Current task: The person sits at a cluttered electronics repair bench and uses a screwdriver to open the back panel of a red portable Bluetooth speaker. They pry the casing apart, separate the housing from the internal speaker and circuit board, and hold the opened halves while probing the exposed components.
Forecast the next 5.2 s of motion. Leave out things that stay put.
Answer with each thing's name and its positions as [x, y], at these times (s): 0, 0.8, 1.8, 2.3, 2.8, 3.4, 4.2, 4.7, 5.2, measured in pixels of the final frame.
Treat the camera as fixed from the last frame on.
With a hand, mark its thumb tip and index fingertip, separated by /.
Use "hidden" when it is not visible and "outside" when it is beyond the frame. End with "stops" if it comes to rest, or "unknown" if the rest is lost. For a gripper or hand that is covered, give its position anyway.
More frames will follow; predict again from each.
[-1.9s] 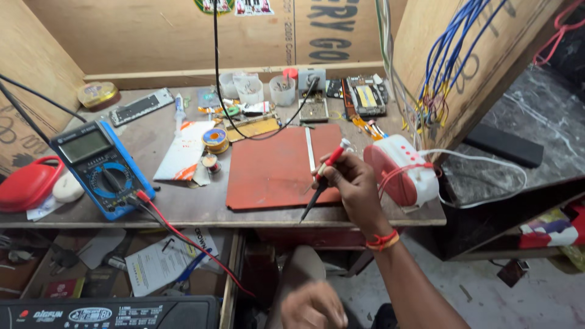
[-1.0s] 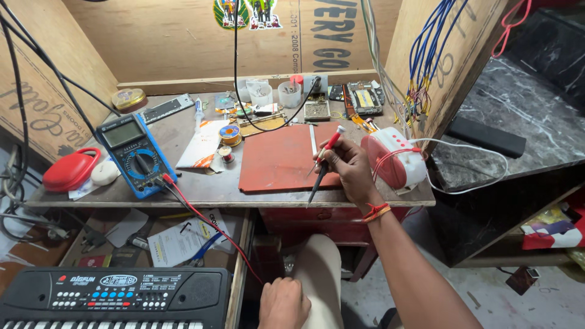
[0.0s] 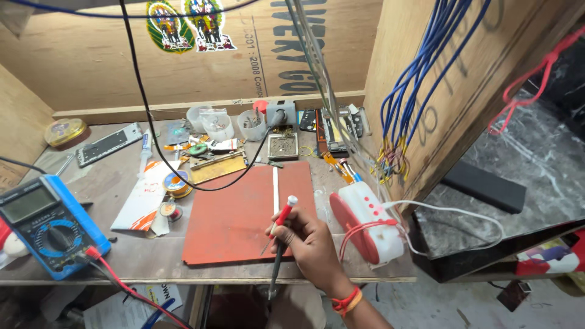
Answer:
red screwdriver with white cap: [282, 218] [296, 186] [301, 184] [302, 184] [302, 184] [318, 173] [314, 174] stops
black tweezers: [276, 268] [286, 229] [292, 230] [291, 231] [294, 229] [319, 225] stops
silver tweezers: [276, 190] [276, 190] [276, 190] [276, 190] [276, 190] [276, 190] [283, 185] [282, 183] [259, 189]
left hand: outside/[297, 327] [242, 201]/[232, 216] outside unknown
right hand: [278, 227]/[275, 224] [288, 191]/[288, 186] [294, 194]/[296, 185] [294, 193]/[297, 186] [296, 191]/[298, 184] [311, 179]/[311, 172] [310, 180]/[309, 175] stops

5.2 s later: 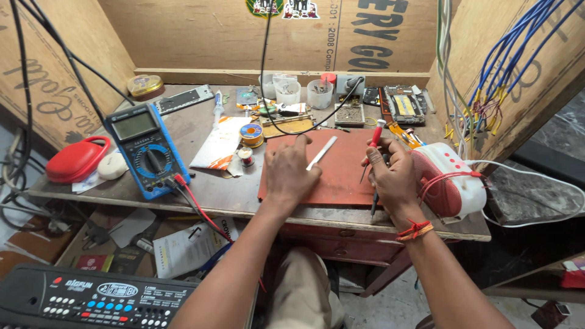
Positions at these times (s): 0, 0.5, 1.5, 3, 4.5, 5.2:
red screwdriver with white cap: [374, 143] [372, 141] [375, 140] [382, 138] [369, 163] [376, 159]
black tweezers: [375, 196] [374, 195] [375, 193] [257, 163] [255, 174] [255, 174]
silver tweezers: [321, 154] [259, 162] [252, 164] stops
left hand: [315, 167]/[307, 140] [257, 173]/[250, 152] [308, 174]/[301, 173] [254, 175]/[246, 178] [327, 149]/[320, 146] [324, 144]/[316, 149]
right hand: [370, 148]/[368, 146] [367, 146]/[367, 144] [369, 145]/[370, 142] [374, 144]/[379, 140] [354, 157]/[360, 163] [362, 150]/[367, 171]

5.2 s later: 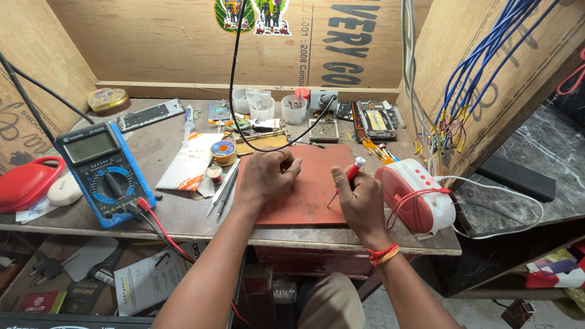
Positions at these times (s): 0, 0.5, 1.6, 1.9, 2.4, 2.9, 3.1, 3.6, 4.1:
red screwdriver with white cap: [349, 176] [347, 175] [350, 175] [351, 175] [350, 175] [350, 176] [343, 187] [484, 250] [467, 223]
right hand: [335, 168]/[341, 188] [333, 169]/[338, 188] [334, 169]/[339, 186] [335, 169]/[339, 186] [333, 170]/[337, 186] [332, 173]/[337, 184] [321, 185]/[326, 177] [430, 219]/[466, 225] [410, 217]/[462, 208]

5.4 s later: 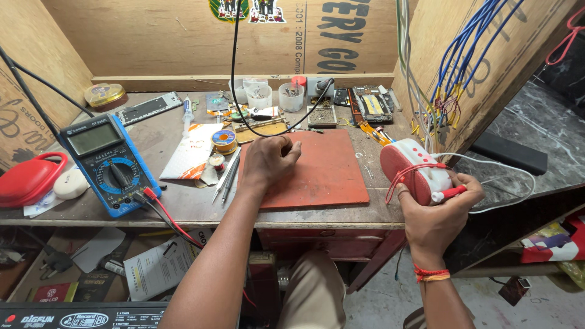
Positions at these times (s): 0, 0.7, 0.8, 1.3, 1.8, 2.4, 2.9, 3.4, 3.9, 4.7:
red screwdriver with white cap: [454, 192] [452, 192] [454, 192] [455, 197] [498, 222] [341, 140] [338, 146] [338, 139] [327, 142] [327, 139]
right hand: [400, 183]/[458, 178] [400, 182]/[456, 177] [402, 182]/[456, 179] [406, 187]/[459, 183] [463, 201]/[496, 193] [328, 130]/[333, 139] [323, 136]/[327, 144] [324, 133]/[329, 139] [315, 141]/[324, 139] [319, 137]/[321, 138]

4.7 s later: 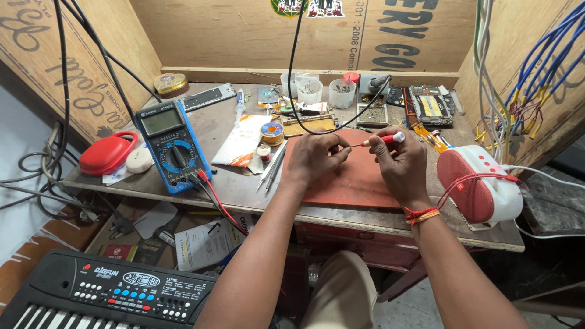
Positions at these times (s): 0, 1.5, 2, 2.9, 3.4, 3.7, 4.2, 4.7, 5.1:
red screwdriver with white cap: [380, 140] [380, 136] [381, 137] [380, 136] [380, 136] [384, 134] [393, 131] [401, 134] [404, 137]
red oval speaker with loop handle: [107, 153] [106, 150] [111, 150] [105, 154] [88, 138] [109, 142] [319, 181] [341, 149] [349, 150]
left hand: [347, 151]/[346, 148] [96, 139]/[70, 127] [121, 152]/[91, 140] [124, 159]/[84, 146] [114, 148]/[67, 140] [122, 161]/[91, 146] [291, 172]/[303, 173] [324, 127]/[332, 148] [330, 124]/[328, 141]
right hand: [372, 136]/[374, 138] [371, 133]/[369, 134] [370, 133]/[369, 136] [370, 134]/[368, 137] [370, 133]/[369, 136] [374, 130]/[372, 134] [387, 127]/[382, 130] [379, 136]/[385, 128] [382, 133]/[388, 128]

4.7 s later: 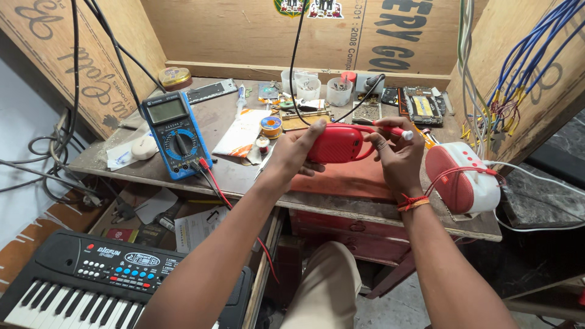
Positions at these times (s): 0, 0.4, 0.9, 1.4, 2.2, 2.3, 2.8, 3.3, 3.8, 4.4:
red screwdriver with white cap: [393, 131] [396, 134] [395, 133] [396, 134] [393, 134] [396, 134] [393, 135] [380, 136] [379, 136] [363, 135]
red oval speaker with loop handle: [335, 143] [344, 145] [345, 146] [344, 145] [342, 146] [345, 147] [350, 153] [346, 149] stops
left hand: [320, 122]/[328, 143] [326, 120]/[324, 136] [349, 166]/[328, 124] [341, 168]/[323, 127] [343, 166]/[323, 133] [346, 169]/[328, 137] [357, 187]/[343, 133] [361, 192]/[347, 120] [361, 195]/[345, 119] [359, 197]/[345, 123]
right hand: [372, 132]/[378, 125] [375, 130]/[381, 125] [376, 131]/[383, 127] [378, 133]/[385, 125] [375, 137]/[383, 124] [376, 136]/[385, 124] [372, 133]/[380, 124] [362, 142]/[368, 123] [358, 148]/[369, 123] [355, 160]/[357, 120]

